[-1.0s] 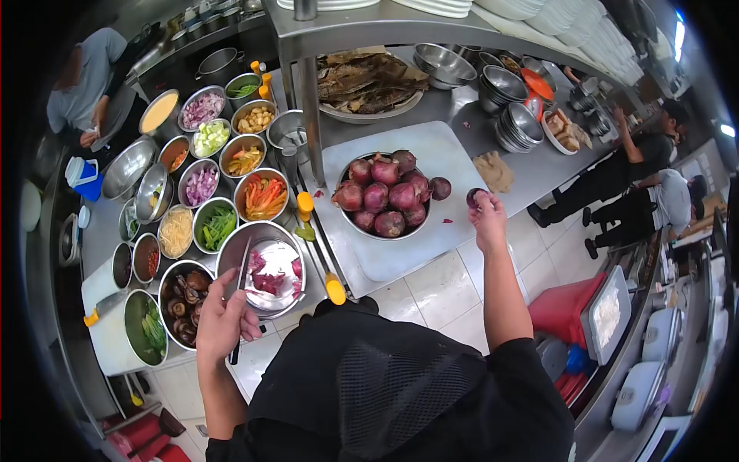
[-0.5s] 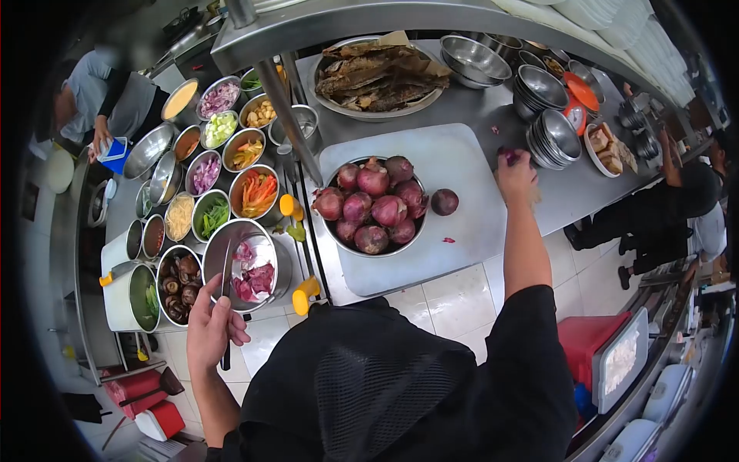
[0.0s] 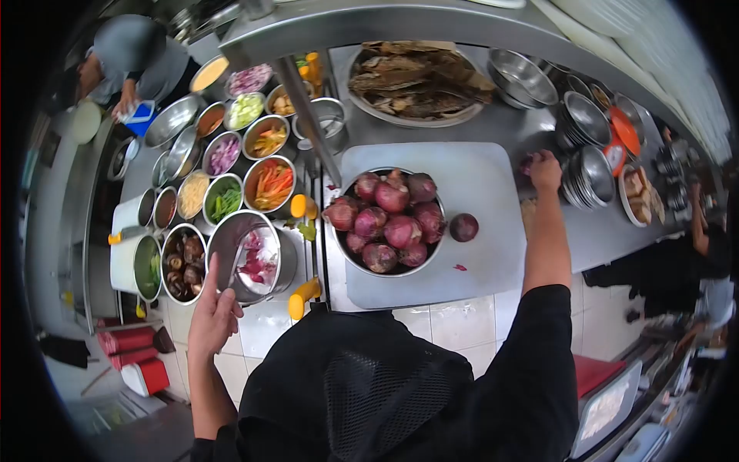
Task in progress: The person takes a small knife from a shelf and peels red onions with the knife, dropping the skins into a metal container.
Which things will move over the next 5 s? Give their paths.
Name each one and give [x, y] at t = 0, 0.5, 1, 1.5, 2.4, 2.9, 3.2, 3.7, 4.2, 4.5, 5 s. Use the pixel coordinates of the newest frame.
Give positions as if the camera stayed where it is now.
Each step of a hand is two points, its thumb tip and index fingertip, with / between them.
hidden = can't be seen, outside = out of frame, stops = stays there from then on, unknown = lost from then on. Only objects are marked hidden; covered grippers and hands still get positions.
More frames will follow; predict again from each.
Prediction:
small knife: [231, 281] [244, 268] [251, 251] [225, 256] [221, 256] [217, 275] [212, 278] [221, 269] [225, 258] [224, 255] [233, 258]
whole red onion: [463, 228] [463, 228] [463, 228] [463, 228] [417, 233] [278, 250] [272, 257] [274, 257] [270, 265] [264, 262] [426, 247]
scrap of onion skin: [460, 267] [460, 267] [460, 267] [319, 289] hidden hidden hidden hidden hidden hidden hidden
left hand: [230, 291]/[220, 260] [235, 287]/[230, 261] [250, 267]/[237, 244] [219, 269]/[224, 253] [208, 273]/[217, 248] [205, 288]/[208, 256] [202, 292]/[207, 263] [212, 287]/[215, 258] [211, 272]/[220, 258] [212, 273]/[217, 247] [218, 279]/[217, 251]
right hand: [535, 154]/[542, 153] [530, 157]/[533, 157] [480, 259]/[484, 250] [303, 296]/[308, 287] [344, 261]/[363, 220] [227, 270]/[236, 236] [227, 274]/[230, 246] [230, 276]/[239, 247] [231, 278]/[240, 251] [226, 279]/[232, 241] [389, 261]/[423, 241]

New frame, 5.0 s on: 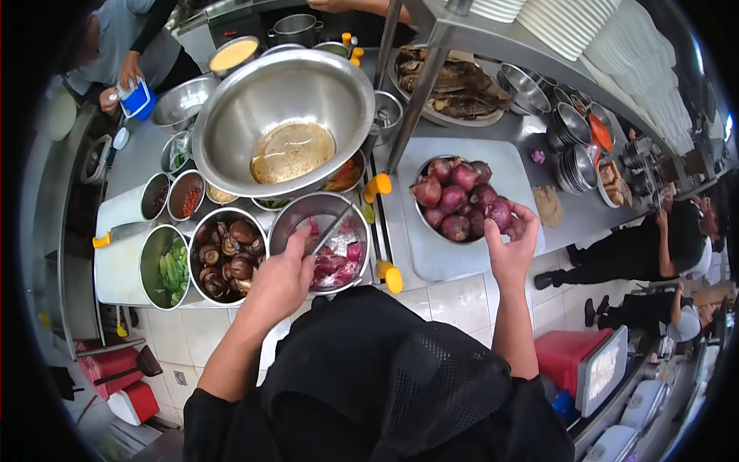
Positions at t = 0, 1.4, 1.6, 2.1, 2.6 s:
small knife: [327, 234] [472, 203] [472, 203] [472, 203] hidden
whole red onion: [499, 215] [517, 193] hidden hidden hidden
large steel mixing bowl: [284, 124] [284, 124] [283, 122] [205, 107] [53, 261]
left hand: [310, 260]/[304, 228] [289, 189]/[231, 167] [211, 163]/[207, 179] [112, 210]/[122, 204] [48, 311]/[52, 307]
right hand: [487, 222]/[511, 205] [542, 209]/[545, 209] [503, 196]/[502, 191] [216, 183]/[227, 181] [59, 281]/[59, 267]

